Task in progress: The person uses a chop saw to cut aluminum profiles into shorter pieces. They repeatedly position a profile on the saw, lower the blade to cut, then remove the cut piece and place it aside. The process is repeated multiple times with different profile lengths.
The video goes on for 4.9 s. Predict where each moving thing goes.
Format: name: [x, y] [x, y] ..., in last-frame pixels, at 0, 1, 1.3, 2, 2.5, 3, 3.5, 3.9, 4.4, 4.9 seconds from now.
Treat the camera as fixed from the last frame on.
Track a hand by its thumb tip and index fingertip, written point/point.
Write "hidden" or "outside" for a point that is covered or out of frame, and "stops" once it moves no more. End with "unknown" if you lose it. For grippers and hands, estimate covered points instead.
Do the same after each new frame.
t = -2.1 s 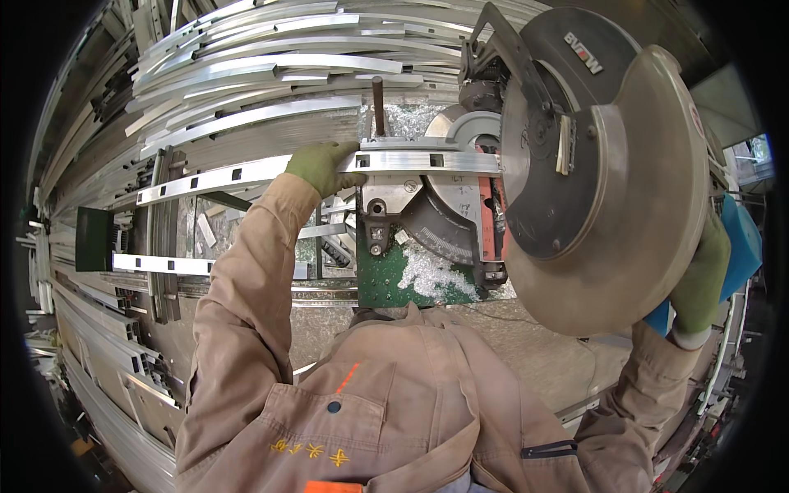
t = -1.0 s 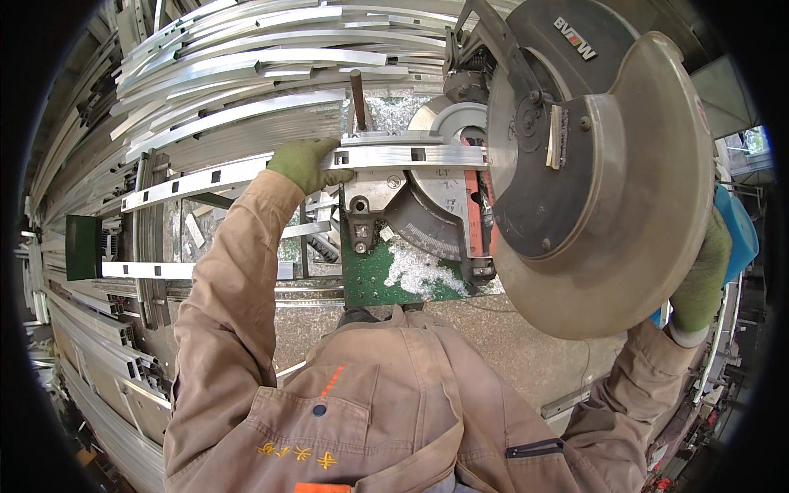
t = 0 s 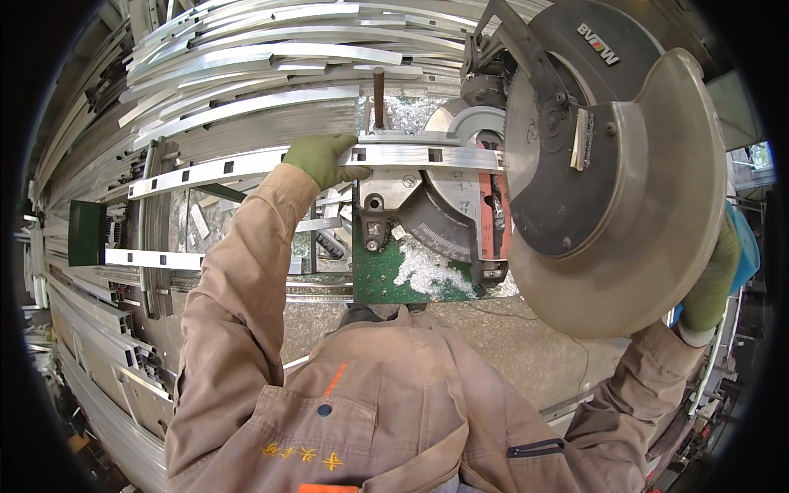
chop saw head with blade guard: [611, 175] [608, 181] [607, 183] [609, 178] [609, 177] [609, 172] [607, 178] [606, 180] [603, 180] [597, 184]
right hand: [675, 230]/[691, 193] [669, 234]/[686, 197] [665, 236]/[681, 201] [663, 235]/[679, 205] [663, 233]/[680, 205] [663, 235]/[678, 202] [662, 237]/[681, 202] [658, 241]/[677, 204] [654, 245]/[672, 211] [647, 253]/[665, 222]

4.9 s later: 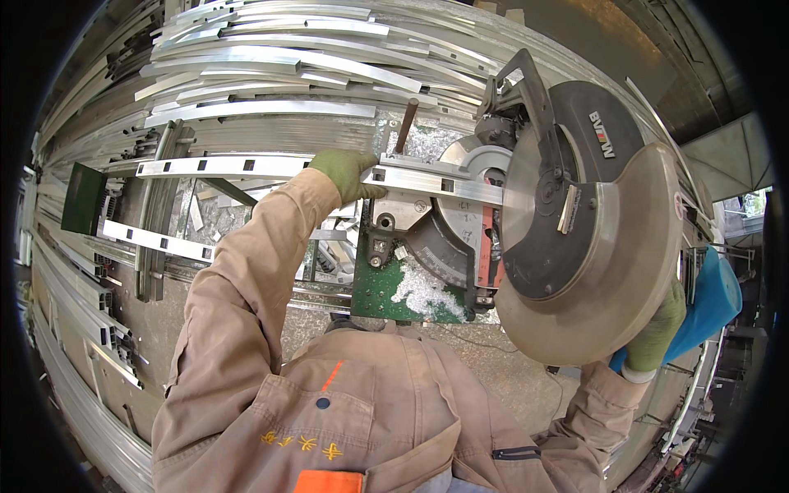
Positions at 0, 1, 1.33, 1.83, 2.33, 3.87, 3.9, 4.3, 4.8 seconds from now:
chop saw head with blade guard: [592, 226] [564, 238] [561, 248] [598, 224] hidden [587, 131] stops
long aluminum profile with square holes: [323, 169] [319, 168] [318, 168] [320, 168] [331, 168] [253, 140] [252, 137] [156, 136] [166, 263]
shorter aluminum profile with square holes: [200, 251] [200, 251] [200, 251] [200, 251] [200, 251] [199, 247] [195, 247] [148, 256] [184, 298]
left hand: [384, 197]/[371, 157] [385, 196]/[377, 160] [386, 194]/[375, 160] [386, 194]/[376, 163] [380, 191]/[369, 155] [222, 236]/[223, 240] [219, 237]/[221, 238] [199, 286]/[210, 272] [242, 353]/[232, 324]
right hand: [628, 288]/[646, 262] [607, 305]/[622, 285] [596, 315]/[611, 296] [645, 270]/[661, 242] unknown

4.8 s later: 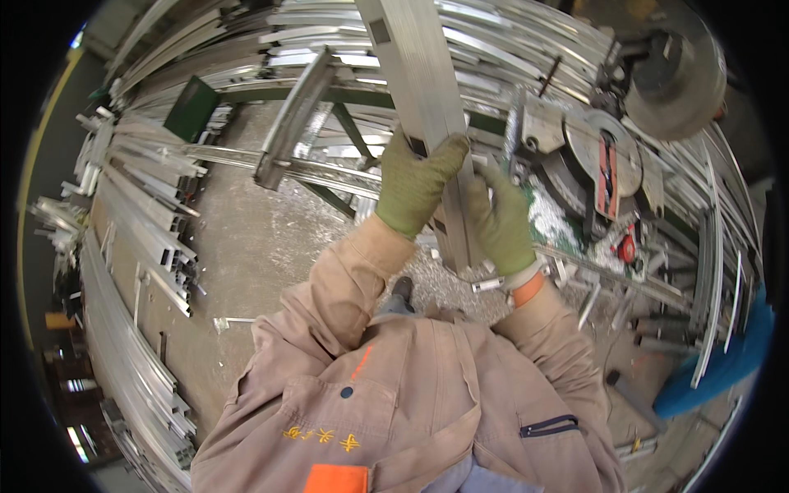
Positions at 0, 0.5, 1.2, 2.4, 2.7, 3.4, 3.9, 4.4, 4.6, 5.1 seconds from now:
long aluminum profile with square holes: [429, 49] [699, 90] [743, 129] [624, 325] [604, 318] [574, 310] [596, 300] [678, 273] [684, 255] [692, 238]
shorter aluminum profile with square holes: [413, 92] [568, 111] [666, 142] [504, 246] [473, 245] [460, 248] [503, 256] [598, 259] [585, 245] [569, 237]
left hand: [462, 140]/[449, 126] [563, 196]/[563, 151] [560, 230]/[555, 210] [471, 251]/[489, 197] [448, 259]/[473, 211] [419, 235]/[474, 230] [421, 171]/[425, 144] [482, 267]/[489, 229] [474, 264]/[485, 231] [470, 257]/[475, 222]
right hand: [457, 179]/[473, 150] [598, 73]/[599, 55] [624, 133]/[664, 140] [689, 362]/[681, 343] [673, 349]/[659, 333] [638, 336]/[625, 320] [621, 292]/[615, 289] [543, 231]/[547, 250] [522, 230]/[544, 247] [511, 226]/[541, 240]

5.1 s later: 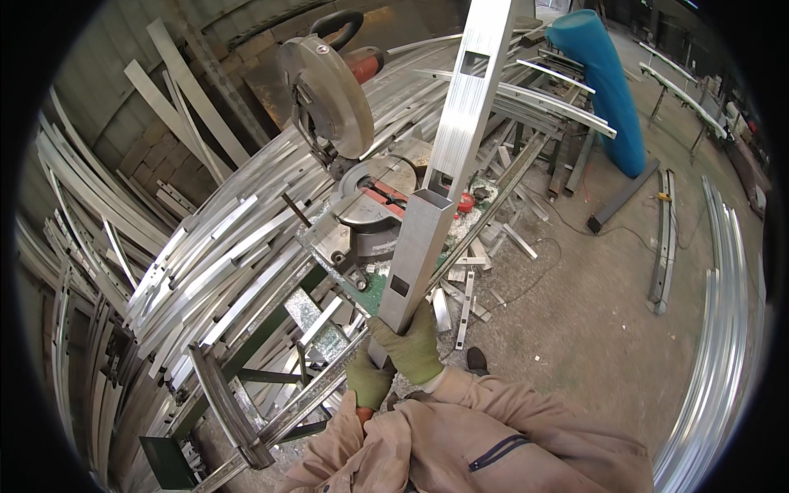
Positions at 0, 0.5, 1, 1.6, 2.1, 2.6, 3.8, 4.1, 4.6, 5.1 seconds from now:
long aluminum profile with square holes: [454, 142] [486, 151] [487, 203] [470, 187] [436, 180] [445, 194] [368, 262] [353, 265] [314, 265] [312, 257]
shorter aluminum profile with square holes: [407, 271] [437, 281] [433, 305] [420, 305] [391, 310] [396, 306] [405, 217] [394, 216] [364, 215] [358, 205]
left hand: [397, 356]/[373, 338] [397, 373]/[379, 347] [379, 372]/[351, 347] [378, 377]/[355, 351] [383, 400]/[373, 379] [376, 421]/[380, 399] [329, 334]/[304, 309] [325, 322]/[299, 298] [300, 290]/[294, 277] [297, 280]/[292, 266]
right hand: [369, 321]/[398, 298] [387, 336]/[396, 301] [450, 247]/[460, 251] [418, 262]/[436, 254] [393, 275]/[412, 237] [421, 245]/[402, 238] [379, 226]/[383, 229] [374, 216]/[376, 224] [355, 207]/[353, 218] [354, 202]/[353, 216]

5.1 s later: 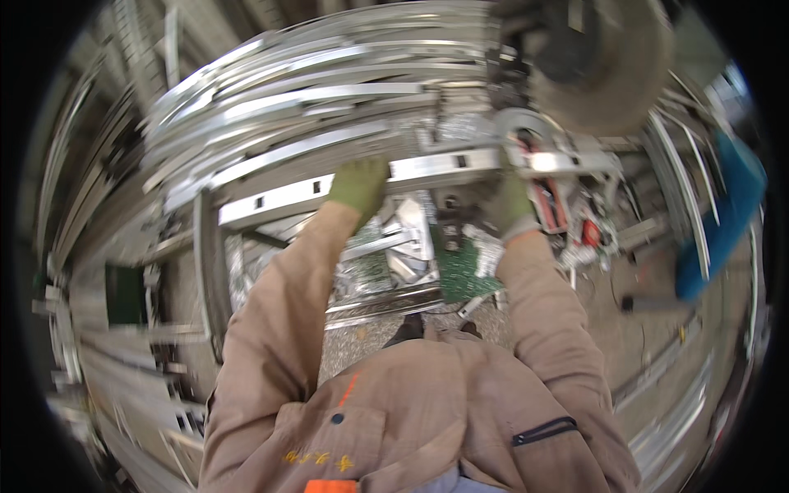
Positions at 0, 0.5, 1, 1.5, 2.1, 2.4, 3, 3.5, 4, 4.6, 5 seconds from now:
long aluminum profile with square holes: [413, 176] [450, 164] [441, 164] [452, 159] [454, 160] [454, 161] [459, 166] [435, 165] [441, 165] [455, 162] [449, 164]
shorter aluminum profile with square holes: [505, 160] [522, 149] [518, 146] [518, 145] [515, 146] [516, 146] [522, 153] [516, 141] [511, 150] [523, 148] [522, 148]
left hand: [378, 191]/[383, 170] [393, 176]/[395, 155] [396, 177]/[397, 155] [395, 182]/[391, 152] [384, 178]/[390, 148] [384, 178]/[392, 145] [383, 181]/[392, 150] [380, 183]/[387, 151] [389, 181]/[393, 156] [388, 176]/[390, 158] [407, 185]/[398, 159]
right hand: [504, 154]/[485, 159] [500, 180]/[495, 182] [576, 185]/[570, 180] [479, 177]/[493, 146] [483, 174]/[493, 146] [484, 172]/[494, 146] [496, 177]/[499, 154] [552, 167]/[561, 152] [571, 179]/[574, 168] [499, 158]/[494, 137] [499, 153]/[491, 140]

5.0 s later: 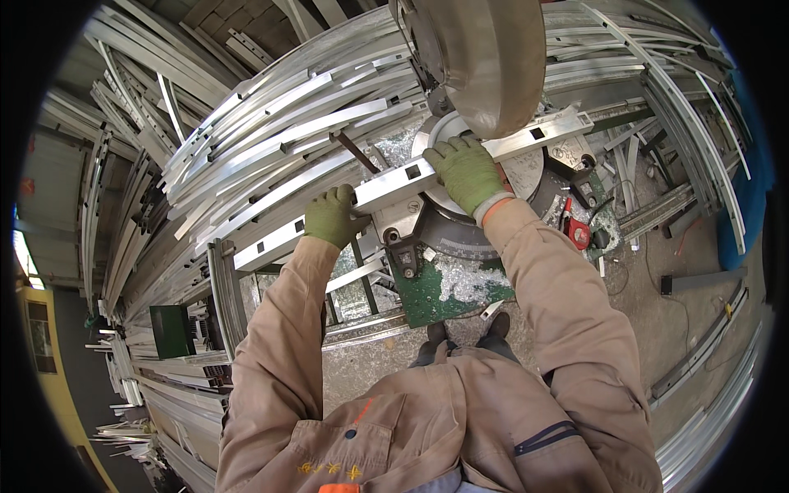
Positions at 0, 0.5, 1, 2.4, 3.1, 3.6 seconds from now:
chop saw head with blade guard: [481, 59] [481, 59] [481, 59] [539, 121] stops
long aluminum profile with square holes: [394, 191] [394, 195] [391, 195] [377, 203] stops
right hand: [442, 168]/[433, 156] [442, 179]/[432, 154] [428, 220]/[415, 181] [620, 148]/[616, 80] [622, 140]/[616, 87] [635, 133]/[628, 80]

